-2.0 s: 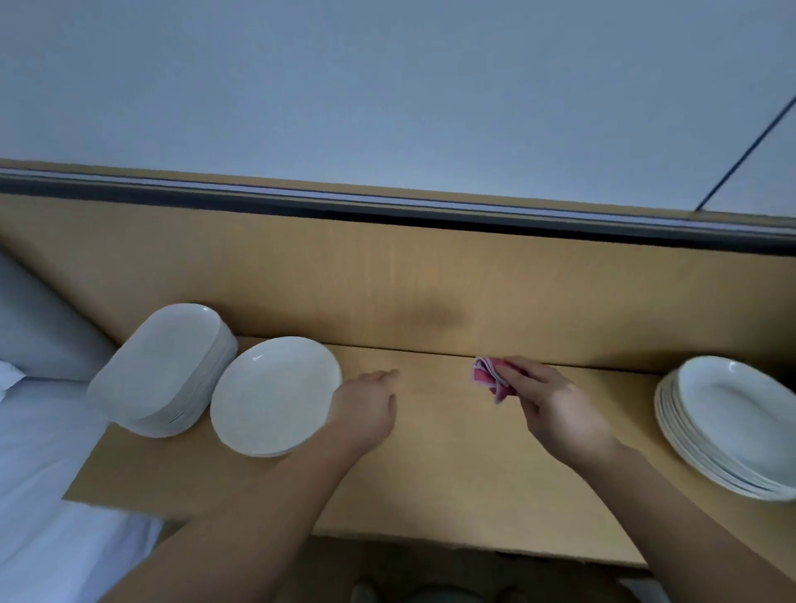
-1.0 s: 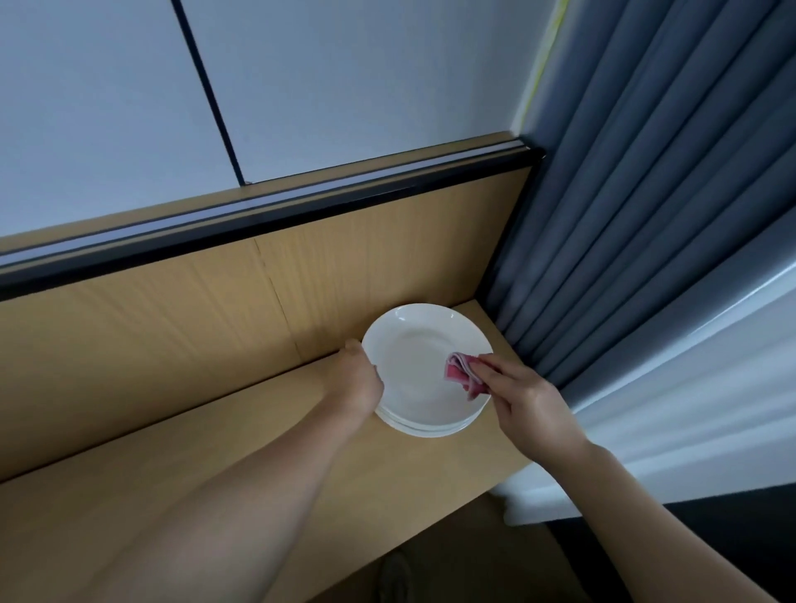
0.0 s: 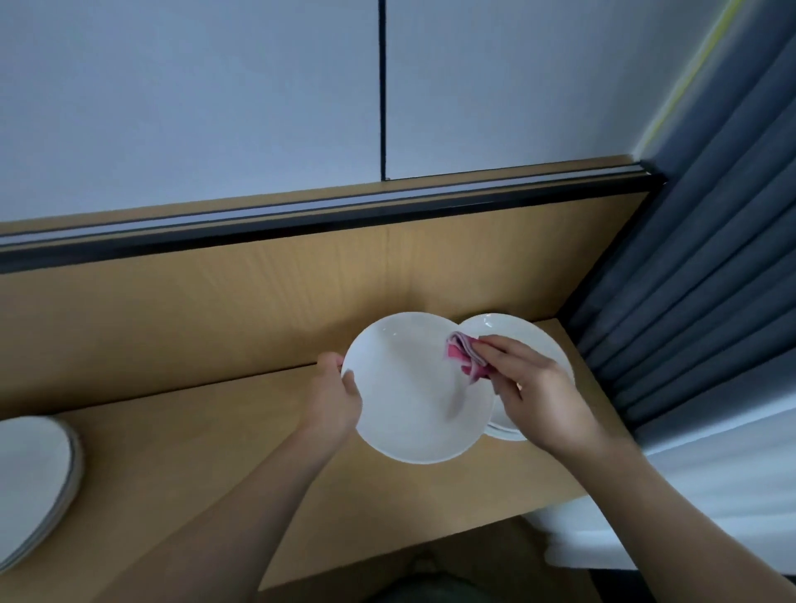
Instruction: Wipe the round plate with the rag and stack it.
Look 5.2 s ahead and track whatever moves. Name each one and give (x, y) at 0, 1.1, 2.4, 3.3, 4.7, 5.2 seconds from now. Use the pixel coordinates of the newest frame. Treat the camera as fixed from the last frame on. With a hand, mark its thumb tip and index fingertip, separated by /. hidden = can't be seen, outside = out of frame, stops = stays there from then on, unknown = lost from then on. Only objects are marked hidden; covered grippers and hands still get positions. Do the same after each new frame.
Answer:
pink rag: (466, 354) (233, 436) (202, 503) (234, 430) (264, 515) (328, 440)
round white plate: (418, 387) (263, 468) (260, 468) (264, 471) (263, 464) (256, 462)
left hand: (346, 368)/(345, 364) (185, 466)/(183, 453) (190, 514)/(182, 434) (191, 509)/(214, 478) (185, 513)/(206, 497) (297, 496)/(287, 473)
right hand: (490, 370)/(470, 344) (265, 436)/(232, 432) (208, 529)/(199, 514) (243, 470)/(226, 443) (281, 514)/(271, 518) (344, 443)/(325, 444)

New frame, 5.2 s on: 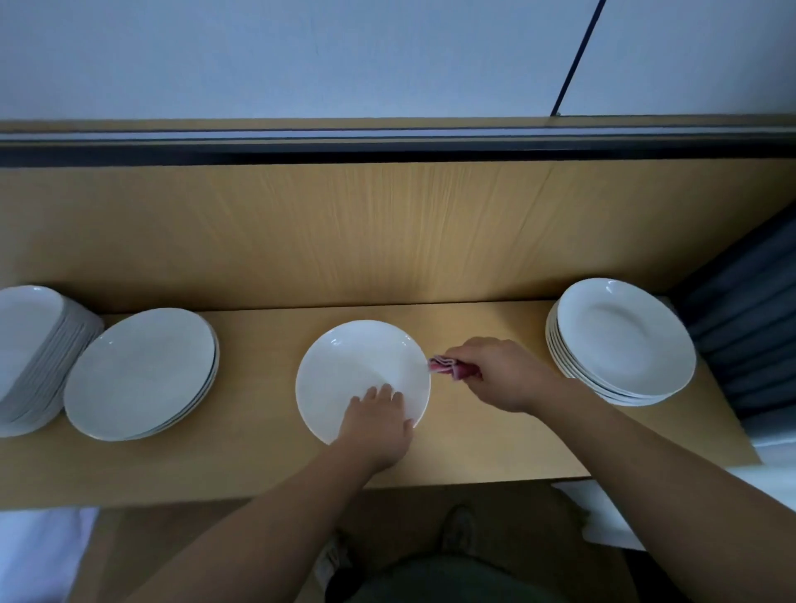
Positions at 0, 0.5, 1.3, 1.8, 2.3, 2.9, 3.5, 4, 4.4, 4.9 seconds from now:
pink rag: (451, 368) (464, 357) (489, 300) (398, 294) (404, 286) (293, 309) (281, 324) (267, 333) (283, 322) (363, 338)
round white plate: (363, 382) (364, 384) (437, 325) (313, 338) (345, 351) (316, 373) (316, 380) (317, 379) (316, 374) (314, 373)
left hand: (411, 415)/(397, 395) (394, 428)/(401, 394) (423, 336)/(411, 329) (309, 314)/(305, 321) (319, 319)/(323, 338) (293, 393)/(290, 347) (295, 396)/(285, 353) (296, 394)/(288, 353) (294, 391)/(282, 352) (295, 395)/(278, 355)
right hand: (468, 374)/(448, 372) (475, 360)/(452, 353) (502, 302)/(482, 300) (416, 295)/(400, 290) (421, 291)/(397, 281) (296, 315)/(301, 314) (304, 338)/(279, 302) (299, 334)/(266, 311) (320, 330)/(275, 310) (375, 349)/(353, 315)

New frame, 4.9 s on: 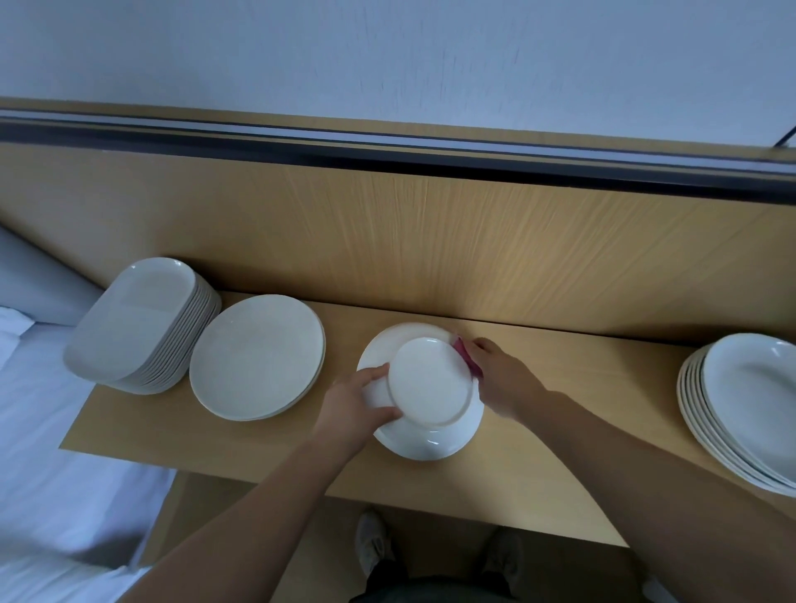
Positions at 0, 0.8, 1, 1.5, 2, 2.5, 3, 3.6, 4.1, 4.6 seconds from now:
pink rag: (468, 357) (484, 387) (484, 411) (491, 398) (469, 381) (442, 342) (475, 386) (537, 338) (480, 337) (423, 336)
round white plate: (422, 389) (423, 390) (427, 390) (428, 379) (433, 378) (440, 379) (443, 374) (457, 352) (332, 340) (275, 352)
left hand: (402, 409)/(385, 363) (403, 409)/(393, 375) (412, 413)/(399, 379) (418, 402)/(399, 364) (430, 401)/(410, 364) (433, 400)/(414, 364) (445, 394)/(413, 354) (479, 377)/(465, 352) (348, 400)/(356, 370) (262, 408)/(286, 367)
right hand: (480, 371)/(459, 330) (481, 385)/(475, 363) (477, 422)/(489, 375) (483, 387)/(483, 370) (490, 397)/(465, 355) (460, 347)/(428, 324) (497, 391)/(460, 372) (561, 346)/(526, 316) (507, 344)/(466, 321) (448, 342)/(409, 323)

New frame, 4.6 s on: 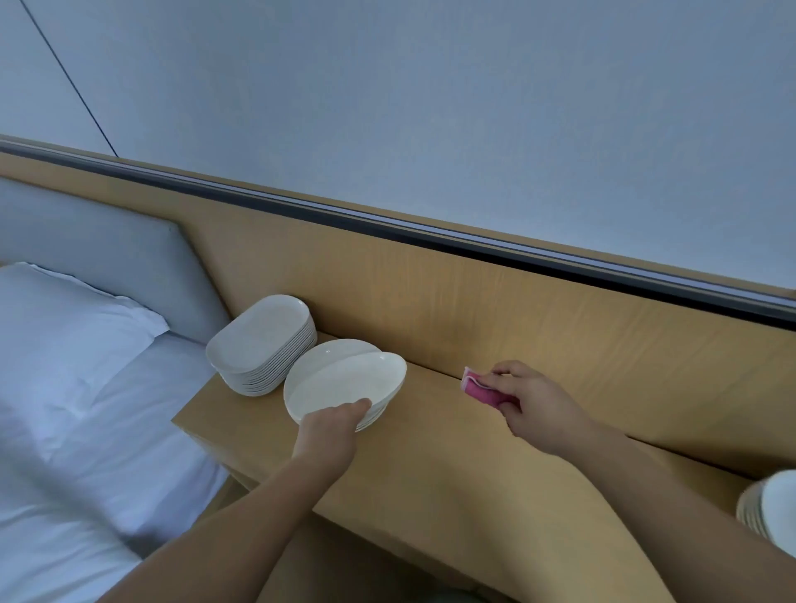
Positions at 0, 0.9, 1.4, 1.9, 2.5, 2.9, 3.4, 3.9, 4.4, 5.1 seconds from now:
pink rag: (483, 388) (463, 404) (564, 421) outside outside outside outside (584, 446) (536, 449) (489, 441)
round white plate: (347, 389) (343, 385) (329, 384) stops
round white plate: (784, 510) (784, 510) (784, 510) (784, 510) outside outside (716, 508) (525, 487) stops
left hand: (343, 417)/(367, 390) (340, 425)/(352, 422) (461, 407)/(460, 394) (741, 493)/(725, 474) (772, 506)/(760, 494) (776, 492)/(774, 487) (629, 446)/(630, 443) (470, 448)/(463, 441) (474, 468)/(466, 436) (476, 500)/(474, 432)
right hand: (504, 398)/(473, 375) (485, 412)/(455, 389) (590, 442)/(558, 403) outside outside outside outside (608, 460)/(579, 422) (554, 455)/(530, 426) (490, 487)/(494, 432)

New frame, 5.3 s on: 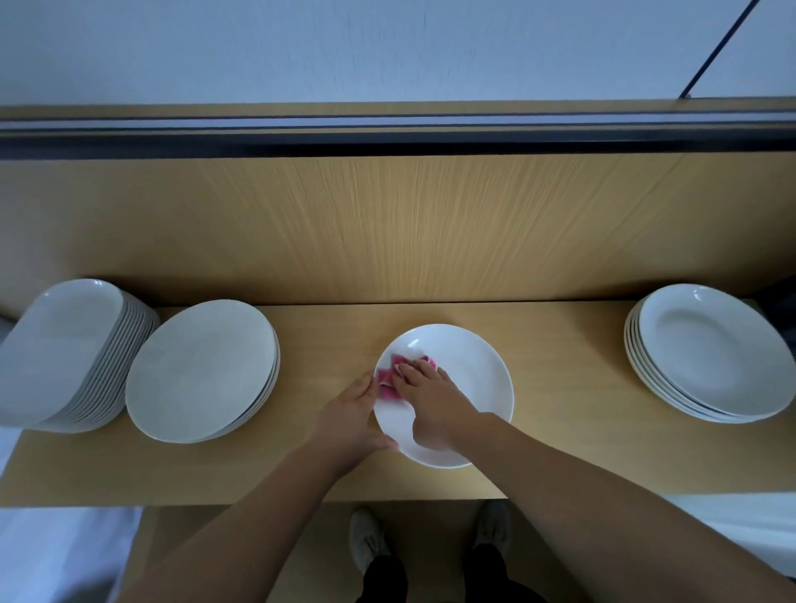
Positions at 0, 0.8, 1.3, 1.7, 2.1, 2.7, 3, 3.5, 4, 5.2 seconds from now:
pink rag: (393, 378) (453, 447) (427, 363) (428, 357) (453, 370) (459, 453) (479, 449) (529, 373) (542, 353) (456, 307)
round white plate: (444, 395) (443, 395) (444, 396) (439, 395) (438, 393) (439, 393) (439, 394) (438, 391) (440, 387) (427, 381)
left hand: (403, 435)/(381, 362) (402, 438)/(384, 368) (385, 420)/(403, 395) (378, 417)/(401, 403) (374, 419)/(400, 401) (377, 420)/(394, 406) (380, 423)/(397, 410) (480, 447)/(462, 413) (465, 441)/(469, 406) (403, 377)/(374, 323)
right hand: (413, 421)/(389, 368) (474, 439)/(454, 449) (458, 352)/(424, 357) (450, 378)/(417, 347) (468, 397)/(439, 364) (492, 465)/(457, 470) (498, 447)/(485, 464) (557, 379)/(541, 379) (565, 356)/(532, 355) (478, 310)/(443, 305)

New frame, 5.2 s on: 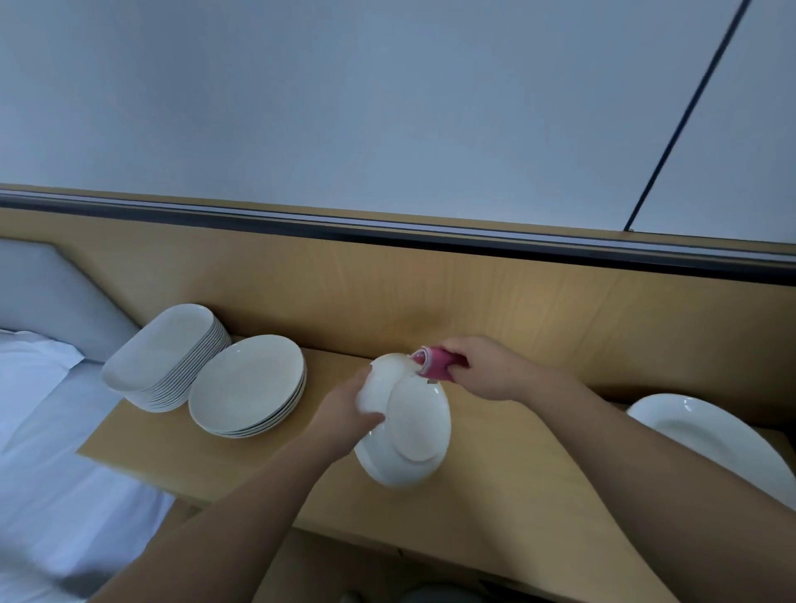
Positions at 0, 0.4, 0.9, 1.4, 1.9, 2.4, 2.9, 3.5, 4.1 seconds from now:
pink rag: (434, 362) (388, 384) (387, 390) (380, 384) (430, 404) (433, 409) (441, 444) (435, 453) (399, 406)
round white plate: (403, 419) (386, 425) (388, 432) (392, 434) (391, 433) (390, 431) (396, 432) (402, 423) (407, 420)
left hand: (385, 412)/(374, 366) (366, 424)/(354, 386) (365, 433)/(361, 400) (365, 438)/(359, 404) (365, 439)/(358, 404) (365, 434)/(363, 401) (372, 434)/(363, 401) (379, 437)/(373, 400) (388, 434)/(382, 401)
right hand: (451, 367)/(425, 358) (395, 376)/(388, 373) (392, 400)/(389, 385) (399, 384)/(381, 387) (443, 417)/(423, 395) (452, 422)/(428, 395) (446, 465)/(442, 431) (436, 470)/(437, 439) (409, 413)/(403, 400)

